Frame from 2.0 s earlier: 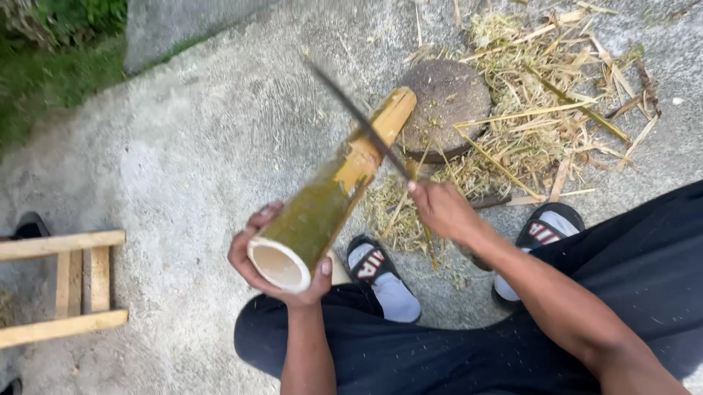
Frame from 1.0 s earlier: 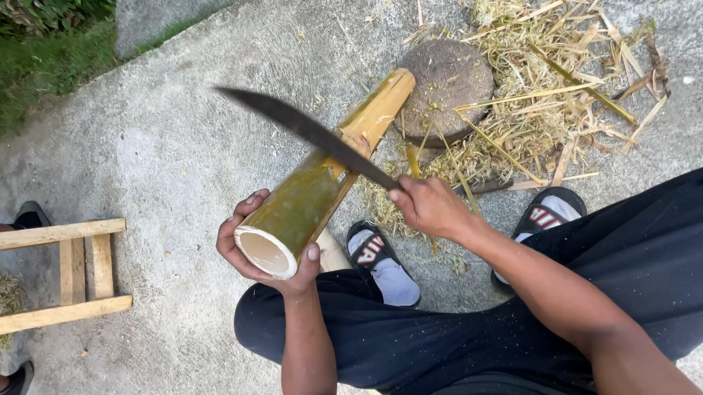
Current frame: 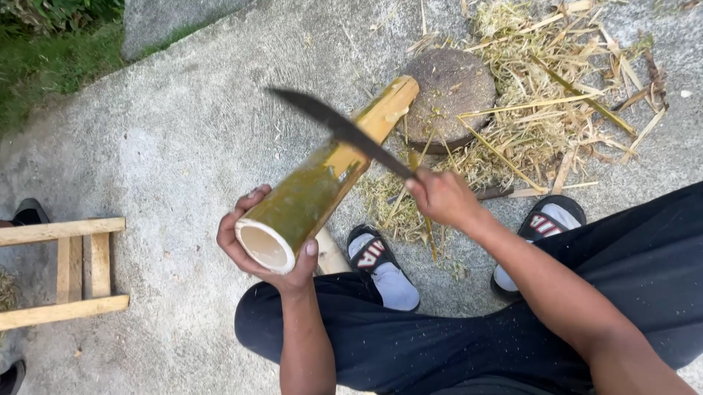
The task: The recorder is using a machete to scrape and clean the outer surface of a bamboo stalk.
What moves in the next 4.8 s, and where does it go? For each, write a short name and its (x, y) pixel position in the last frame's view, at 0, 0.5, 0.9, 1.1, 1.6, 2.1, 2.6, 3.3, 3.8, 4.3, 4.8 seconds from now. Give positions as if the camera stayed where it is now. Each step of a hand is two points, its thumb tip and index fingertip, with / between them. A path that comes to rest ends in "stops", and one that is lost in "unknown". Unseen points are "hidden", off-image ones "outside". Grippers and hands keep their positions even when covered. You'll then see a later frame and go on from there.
machete with long dark blade: (365, 145) (431, 140) (316, 169) (312, 162) (333, 173) (363, 140) (339, 153) (357, 145) (337, 161) (340, 162) (369, 142)
left hand: (309, 238)/(236, 211) (292, 236)/(222, 212) (305, 224)/(233, 209) (313, 221)/(236, 210) (316, 235)/(237, 218) (315, 235)/(238, 216) (319, 240)/(242, 214) (312, 242)/(233, 218) stops
right hand: (409, 180)/(419, 187) (428, 162)/(435, 190) (379, 213)/(393, 227) (383, 218)/(395, 229) (393, 209)/(398, 220) (397, 181)/(405, 198) (390, 203)/(397, 219) (399, 184)/(407, 207) (389, 207)/(402, 211) (394, 206)/(404, 215) (403, 180)/(414, 196)

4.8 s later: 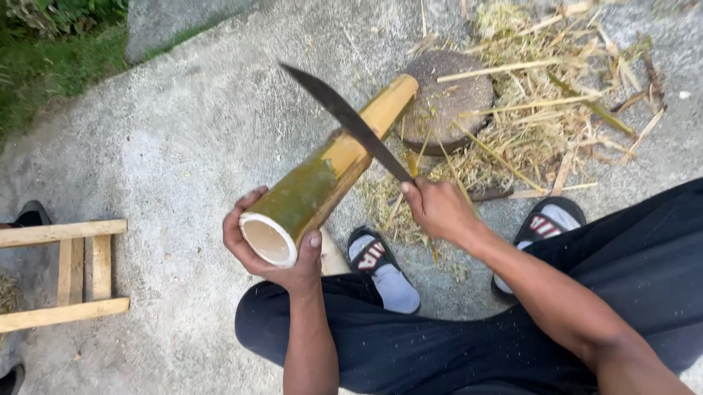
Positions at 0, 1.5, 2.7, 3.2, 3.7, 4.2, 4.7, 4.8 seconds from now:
partly peeled green bamboo stalk: (325, 176) (320, 175) (338, 177) (341, 180) (337, 192) (333, 176) stops
machete with long dark blade: (371, 143) (331, 170) (365, 145) (320, 189) (351, 170) (331, 172) (353, 152) (349, 153)
left hand: (315, 237)/(239, 215) (310, 253)/(225, 218) (326, 251)/(260, 220) (330, 254)/(266, 221) (326, 259)/(261, 222) (321, 249)/(251, 225) (314, 246)/(247, 224) (314, 246)/(248, 224)
right hand: (405, 180)/(416, 196) (393, 209)/(401, 222) (404, 198)/(412, 219) (404, 223)/(409, 237) (401, 206)/(414, 228) (394, 210)/(406, 224) (395, 201)/(406, 218) (393, 200)/(403, 219)

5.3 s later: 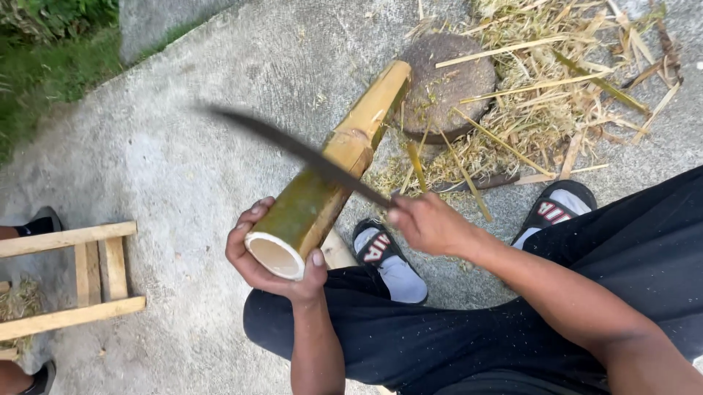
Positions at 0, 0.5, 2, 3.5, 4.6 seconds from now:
partly peeled green bamboo stalk: (326, 177) (320, 175) (312, 180) (317, 185) (338, 187)
machete with long dark blade: (330, 169) (346, 146) (419, 114) (372, 126) (339, 160)
left hand: (315, 252)/(243, 224) (304, 245)/(238, 224) (293, 247)/(226, 218) (293, 244)/(202, 217) (321, 246)/(254, 232)
right hand: (391, 204)/(402, 220) (391, 197)/(400, 214) (440, 149)/(445, 181) (400, 176)/(398, 159) (403, 197)/(404, 190)

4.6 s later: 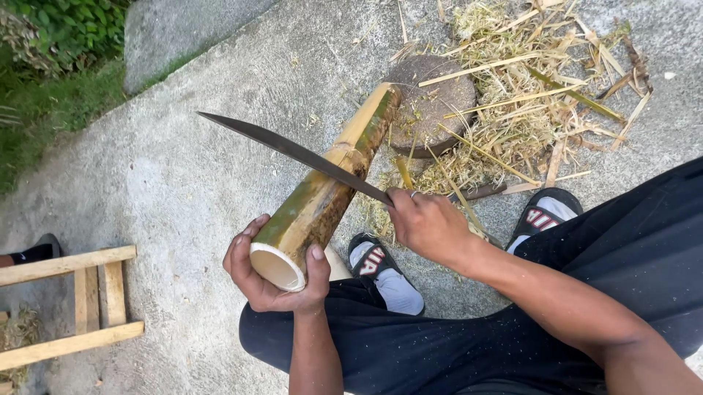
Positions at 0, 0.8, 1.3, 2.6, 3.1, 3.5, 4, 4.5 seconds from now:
machete with long dark blade: (330, 169) (311, 187) (378, 126) (327, 182) (329, 176) (323, 181) (339, 168) (364, 145)
left hand: (311, 248)/(246, 236) (317, 243)/(247, 235) (318, 241)/(247, 233) (320, 251)/(257, 233) (320, 250)/(259, 225) (318, 249)/(257, 229) stops
right hand: (392, 202)/(394, 196) (396, 196)/(392, 185) (424, 168)/(419, 165) (401, 197)/(401, 193) (395, 211)/(395, 199) (395, 206)/(396, 197) (400, 196)/(399, 190) (410, 175)/(409, 174)

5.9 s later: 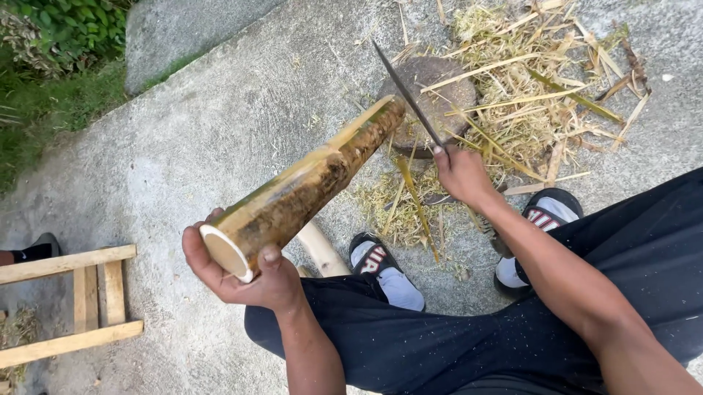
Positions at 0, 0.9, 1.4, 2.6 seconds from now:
partly peeled green bamboo stalk: (301, 190) (328, 196) stops
machete with long dark blade: (423, 120) (335, 163) (307, 193) (377, 150)
left hand: (268, 251)/(192, 231) (317, 262)/(240, 248) (313, 256)/(237, 242) (314, 257)/(243, 240)
right hand: (442, 154)/(443, 170) (393, 206)/(394, 198) (389, 216)/(389, 207) (409, 185)/(415, 185)

